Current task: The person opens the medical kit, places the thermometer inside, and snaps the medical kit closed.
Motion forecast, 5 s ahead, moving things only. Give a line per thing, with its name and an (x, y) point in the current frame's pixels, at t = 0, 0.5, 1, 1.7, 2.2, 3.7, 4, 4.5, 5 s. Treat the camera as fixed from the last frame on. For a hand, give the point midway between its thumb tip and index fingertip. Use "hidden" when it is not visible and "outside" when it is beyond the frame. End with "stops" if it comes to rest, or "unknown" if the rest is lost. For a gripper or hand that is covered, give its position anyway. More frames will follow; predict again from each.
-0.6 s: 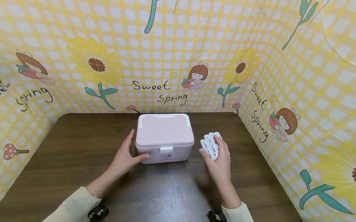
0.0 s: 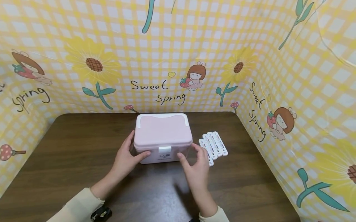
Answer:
right hand: (179, 148) (164, 152) (160, 150) (162, 146) (163, 145) (163, 144) (164, 146) (164, 151) (163, 151)

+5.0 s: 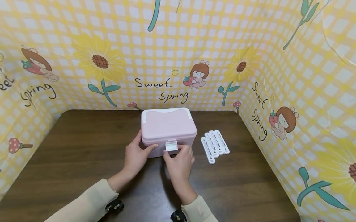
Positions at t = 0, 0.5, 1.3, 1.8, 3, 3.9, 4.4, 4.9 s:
left hand: (144, 136) (146, 135) (142, 135) (140, 134) (139, 131) (139, 112) (139, 105) (139, 108)
right hand: (166, 148) (168, 150) (191, 142) (187, 137) (190, 129) (190, 113) (187, 108) (184, 112)

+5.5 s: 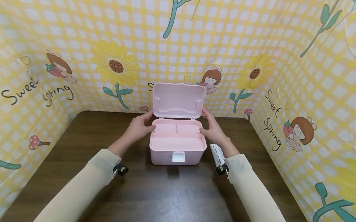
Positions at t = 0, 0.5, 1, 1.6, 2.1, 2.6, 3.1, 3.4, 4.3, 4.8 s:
left hand: (150, 117) (150, 120) (150, 121) (151, 123) (150, 123) (149, 125) (150, 139) (151, 145) stops
right hand: (194, 118) (195, 122) (195, 124) (193, 125) (194, 126) (195, 126) (194, 126) (196, 124) (226, 147) (229, 155)

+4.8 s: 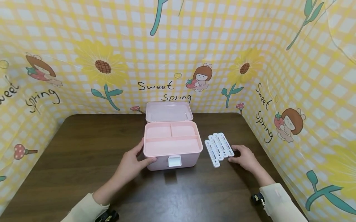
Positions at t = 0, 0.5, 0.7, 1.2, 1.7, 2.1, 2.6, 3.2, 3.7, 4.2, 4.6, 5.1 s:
thermometer in white case: (226, 144) (226, 144) (226, 144) (228, 139) (226, 134) (224, 130) (215, 132) (205, 141) (199, 143) (194, 145) (192, 145) (187, 147)
right hand: (224, 151) (222, 153) (224, 154) (227, 148) (228, 142) (228, 137) (221, 136) (211, 140) (204, 140) (200, 141) (198, 141) (195, 143)

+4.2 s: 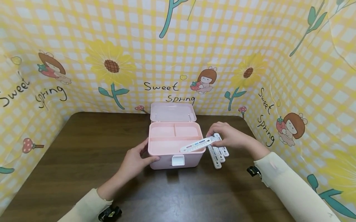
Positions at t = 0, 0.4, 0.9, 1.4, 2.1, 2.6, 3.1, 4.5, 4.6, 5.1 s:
thermometer in white case: (199, 144) (196, 145) (192, 147) (186, 147) (178, 148) (173, 149) (169, 150) stops
right hand: (203, 141) (201, 141) (198, 143) (193, 145) (186, 146) (182, 147) (178, 149) (207, 138) (212, 138) (220, 144)

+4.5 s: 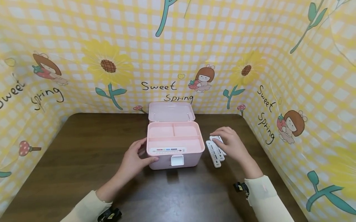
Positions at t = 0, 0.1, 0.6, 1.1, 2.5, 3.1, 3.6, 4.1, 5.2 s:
thermometer in white case: (221, 142) (221, 142) (221, 142) (224, 140) (224, 138) (228, 138) (229, 132) (227, 128) (213, 132)
right hand: (205, 137) (210, 137) (220, 143) (220, 147) (221, 148) (227, 147) (228, 142) (227, 138) (217, 137)

